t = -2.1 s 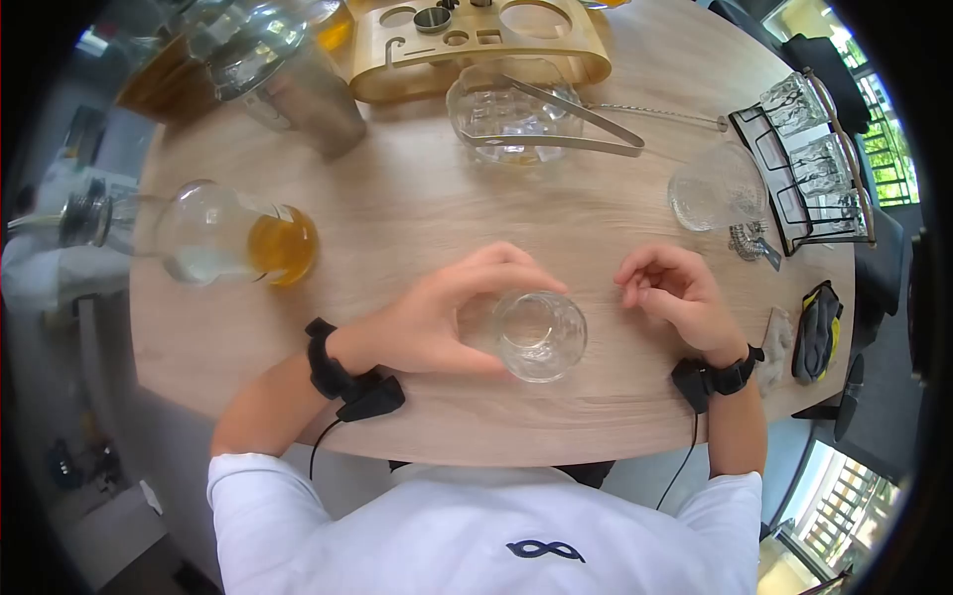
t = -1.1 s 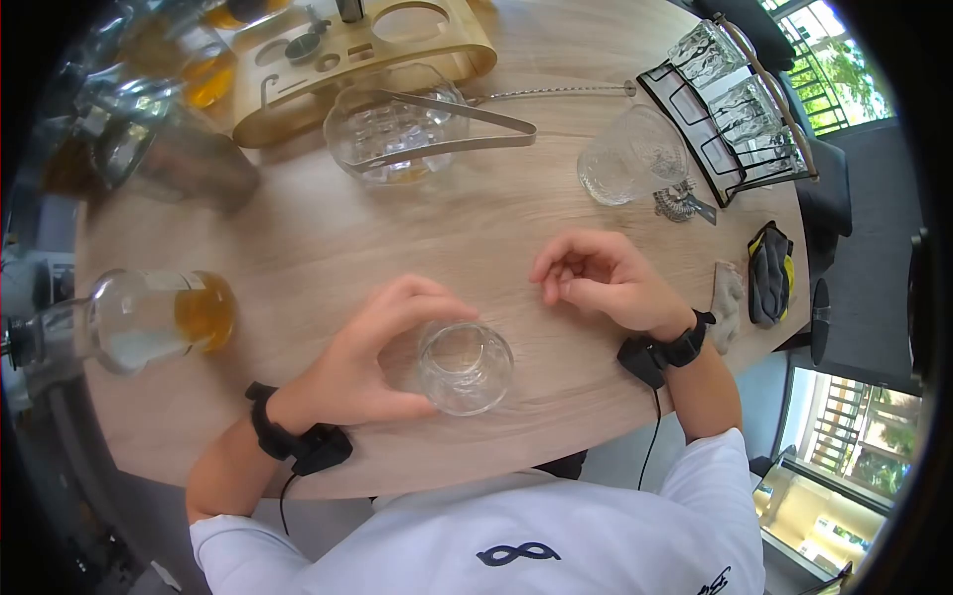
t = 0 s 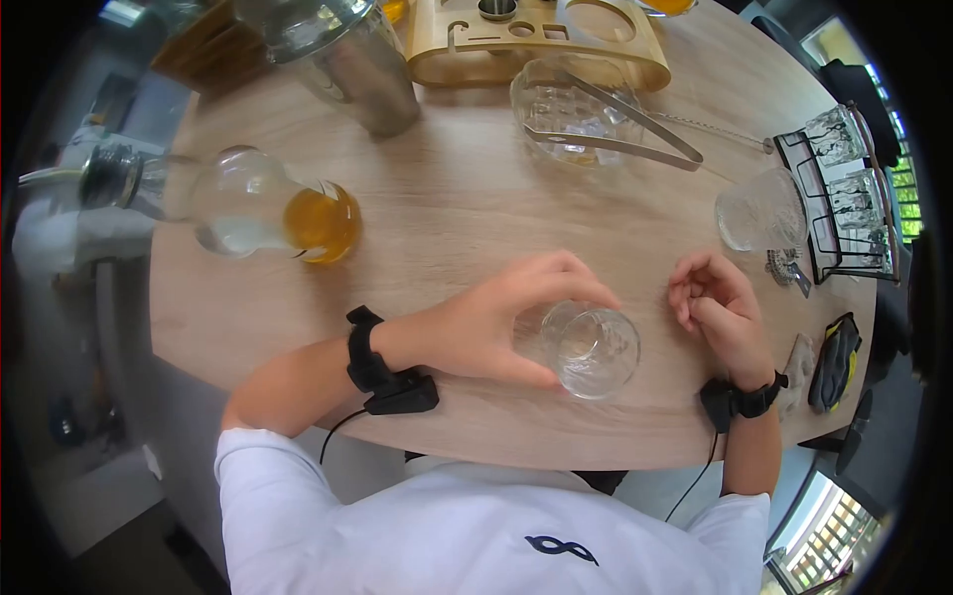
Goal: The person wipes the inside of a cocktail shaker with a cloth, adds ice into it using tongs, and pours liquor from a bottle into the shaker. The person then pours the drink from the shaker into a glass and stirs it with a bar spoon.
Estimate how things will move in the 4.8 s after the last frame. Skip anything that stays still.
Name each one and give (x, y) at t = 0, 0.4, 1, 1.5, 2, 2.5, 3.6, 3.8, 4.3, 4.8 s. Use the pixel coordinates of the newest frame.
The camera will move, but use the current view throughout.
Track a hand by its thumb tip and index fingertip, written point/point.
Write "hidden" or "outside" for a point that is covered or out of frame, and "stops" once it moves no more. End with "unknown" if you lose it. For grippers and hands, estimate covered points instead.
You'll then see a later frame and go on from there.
clear drinking glass: (588, 348) (593, 347) (593, 350) (593, 350) (580, 306) (587, 316) (486, 136) stops
clear liquor bottle with black-collared pour spout: (250, 204) (250, 204) (250, 204) (250, 204) (250, 204) (250, 204) (255, 198) (248, 175) (232, 140) (232, 140)
left hand: (551, 383)/(613, 309) (557, 382)/(614, 307) (553, 383)/(611, 311) (555, 388)/(612, 314) (554, 361)/(594, 262) (555, 366)/(601, 273) (284, 237)/(184, 199) (280, 199)/(192, 163) (486, 218)/(396, 115) (450, 173)/(372, 114)

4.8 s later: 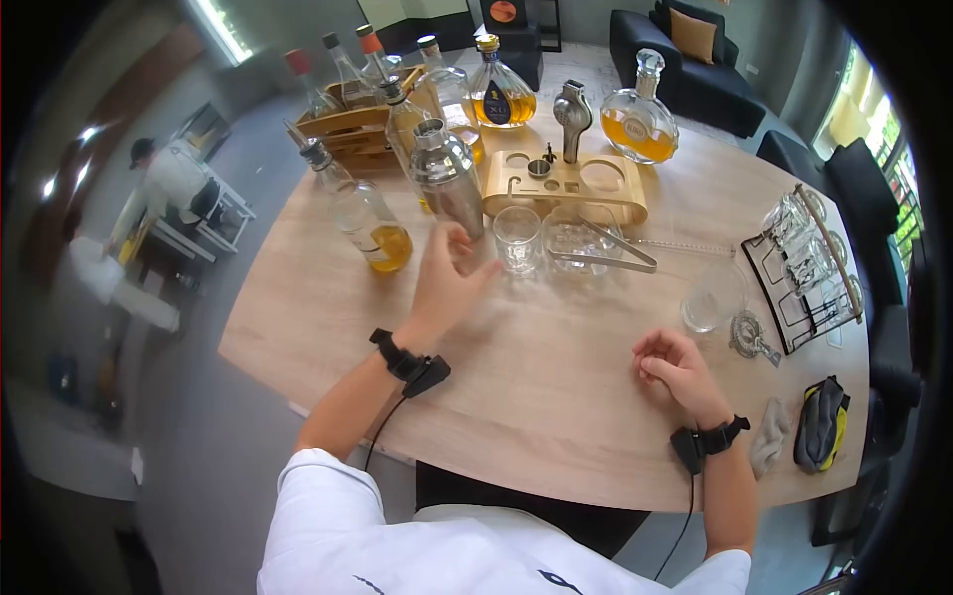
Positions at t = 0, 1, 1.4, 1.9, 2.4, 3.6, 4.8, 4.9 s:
steel shaker tin: (456, 201) (541, 349) (582, 362) (570, 372) (592, 379) (594, 389) (584, 379) (589, 381)
steel shaker strainer lid: (436, 152) (563, 333) (618, 351) (600, 351) (670, 341) (745, 407) stops
left hand: (499, 269)/(461, 227) (547, 393)/(560, 297) (586, 413)/(622, 322) (567, 420)/(616, 346) (563, 422)/(621, 342) (556, 425)/(616, 346) stops
right hand: (645, 365)/(637, 353) (639, 370)/(633, 355) (637, 444)/(635, 275) (566, 398)/(575, 323) (624, 417)/(653, 309) (758, 435)/(790, 409) (774, 424)/(787, 391) (769, 431)/(787, 402)

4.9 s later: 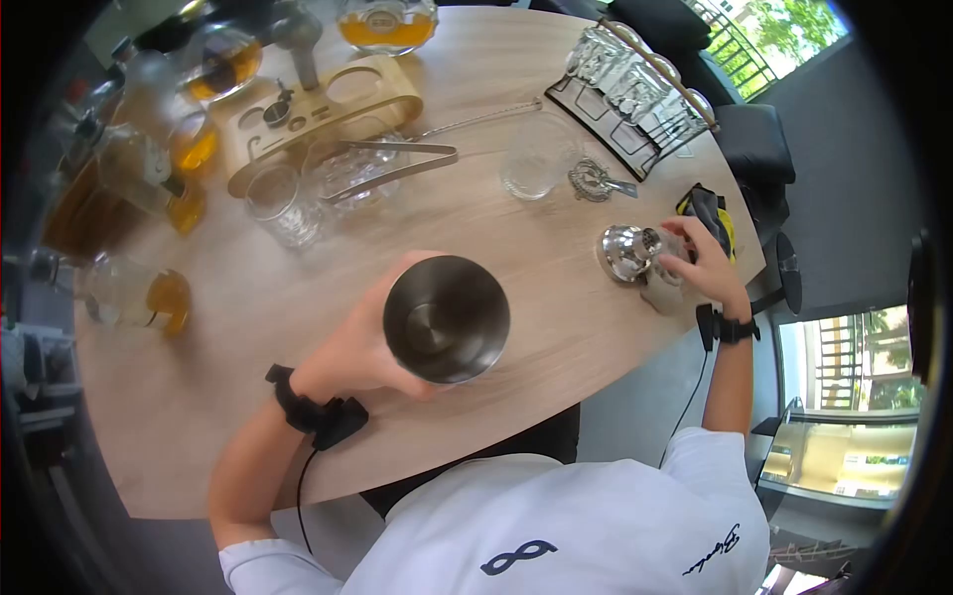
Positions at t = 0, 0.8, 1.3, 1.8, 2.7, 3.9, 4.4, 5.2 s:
steel shaker tin: (445, 320) (455, 317) (446, 315) (447, 306) (472, 317) (462, 357) (480, 348) (462, 352)
light grey cloth: (664, 283) (545, 379) (417, 402) (440, 392) (447, 412) (471, 424) (480, 403) (672, 241)
left hand: (442, 391)/(451, 276) (463, 388)/(457, 275) (474, 385)/(449, 272) (461, 369)/(414, 251) (481, 377)/(417, 289) (459, 402)/(448, 303) (486, 396)/(440, 313) (480, 389)/(451, 305)
right hand: (664, 263)/(668, 228) (597, 391)/(574, 324) (441, 398)/(437, 346) (447, 369)/(462, 340) (454, 409)/(477, 371) (467, 442)/(486, 406) (493, 443)/(508, 394) (691, 235)/(691, 215)

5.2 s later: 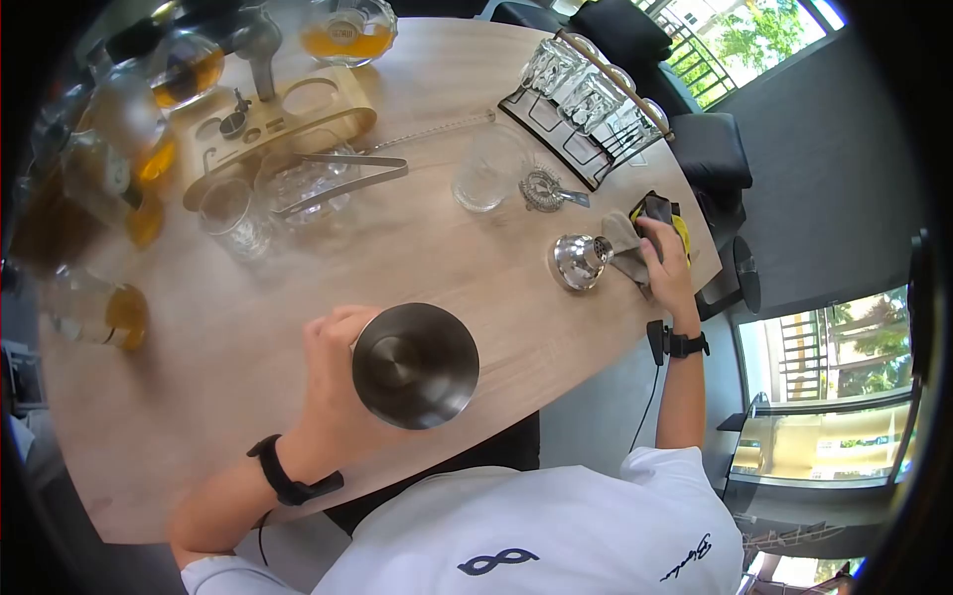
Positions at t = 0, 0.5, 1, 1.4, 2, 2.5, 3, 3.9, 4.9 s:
steel shaker tin: (414, 366) (408, 340) (368, 318) (373, 317) (380, 332) (378, 333) (379, 331) stops
metal ice tongs: (344, 176) (344, 176) (344, 176) (330, 174) (369, 153) (373, 147) (365, 158) (355, 172) (466, 254)
clear ice cube: hidden hidden hidden hidden hidden hidden hidden (292, 213) (328, 338)
left hand: (434, 402)/(400, 318) (420, 391)/(375, 303) (378, 391)/(356, 274) (371, 395)/(364, 286) stops
right hand: (645, 242)/(645, 222) (636, 253)/(629, 225) (422, 235)/(404, 214) (336, 194)/(332, 153) (380, 154)/(362, 135) (382, 140)/(367, 136) (372, 158)/(356, 140) (350, 177)/(347, 157) (490, 238)/(436, 192)

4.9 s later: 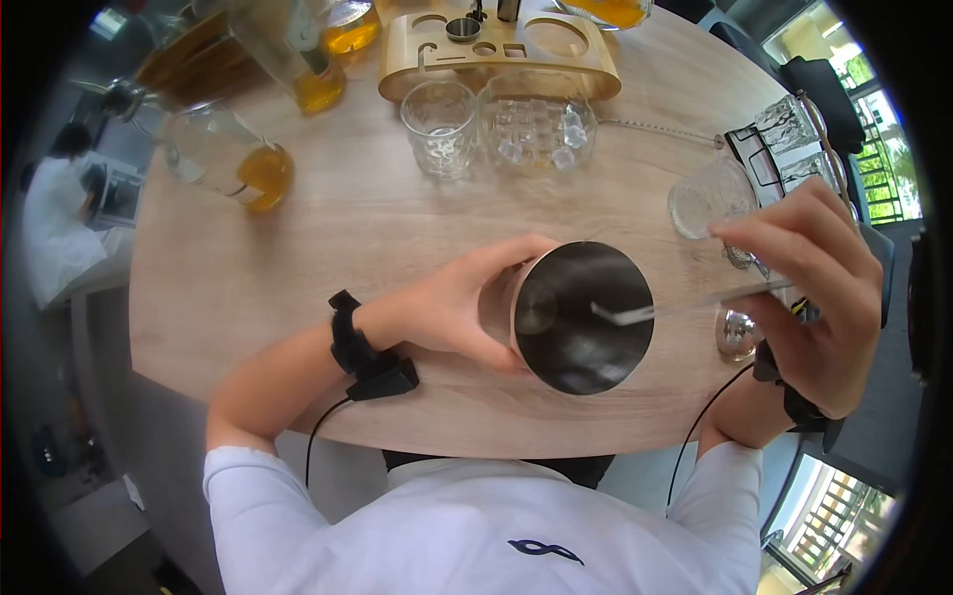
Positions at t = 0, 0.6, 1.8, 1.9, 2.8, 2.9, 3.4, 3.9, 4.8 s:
metal ice tongs: (707, 299) (627, 141) (667, 150) (700, 181) (646, 157) (630, 138) (621, 134) (612, 130) (692, 282)
clear ice cube: (573, 134) (573, 134) (604, 131) (630, 159) hidden hidden hidden hidden hidden
clear ice cube: hidden hidden hidden hidden hidden hidden (572, 114) (574, 118) (601, 290)
right hand: (741, 299)/(733, 234) (652, 156)/(654, 151) (711, 177)/(704, 138) (748, 218)/(743, 170) (681, 195)/(665, 142) (652, 161)/(642, 127) (638, 143)/(638, 125) (638, 129)/(626, 111) (764, 292)/(741, 242)

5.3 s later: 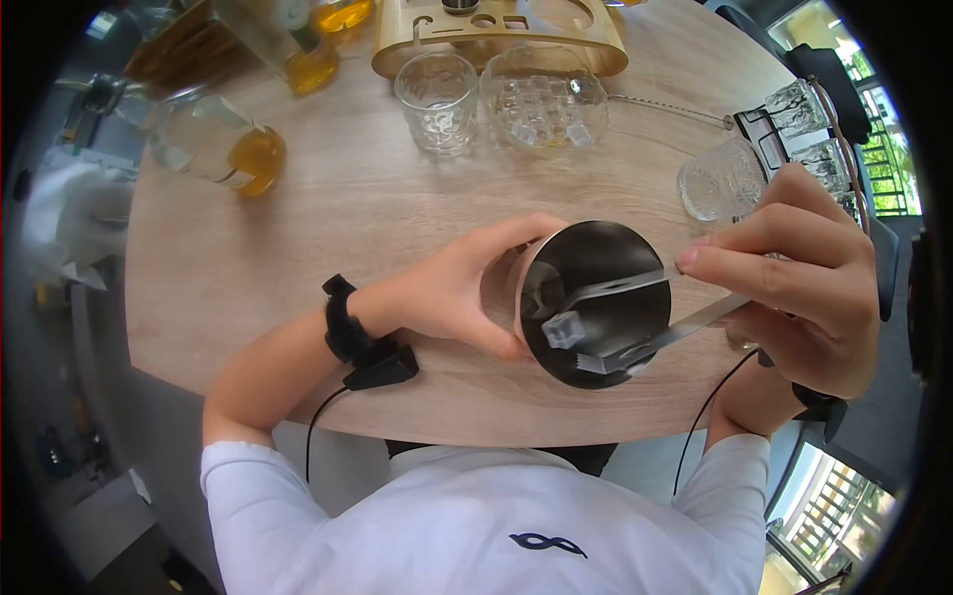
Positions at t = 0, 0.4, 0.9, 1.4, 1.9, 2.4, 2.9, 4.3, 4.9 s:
steel shaker tin: (585, 302) (583, 300) (586, 303) (582, 300) (585, 289) (582, 283) (606, 291) stops
clear liquor bottle with black-collared pour spout: (205, 138) (205, 138) (205, 138) (205, 138) (205, 138) (205, 138) (205, 138) (246, 7) (252, 21)
metal ice tongs: (685, 305) (693, 87) (569, 111) (567, 108) (593, 115) stops
left hand: (525, 362)/(581, 243) (524, 364)/(578, 245) (529, 361)/(579, 240) (530, 361)/(580, 243) (533, 365)/(583, 243) (531, 348)/(572, 231) (513, 234)/(542, 179) unknown
right hand: (735, 322)/(700, 257) (713, 136)/(715, 68) (600, 131)/(593, 89) (595, 115)/(594, 70) (714, 197)/(656, 194) (654, 264)/(635, 268) (647, 248)/(633, 255) (628, 271)/(623, 266) (629, 271)/(624, 268)

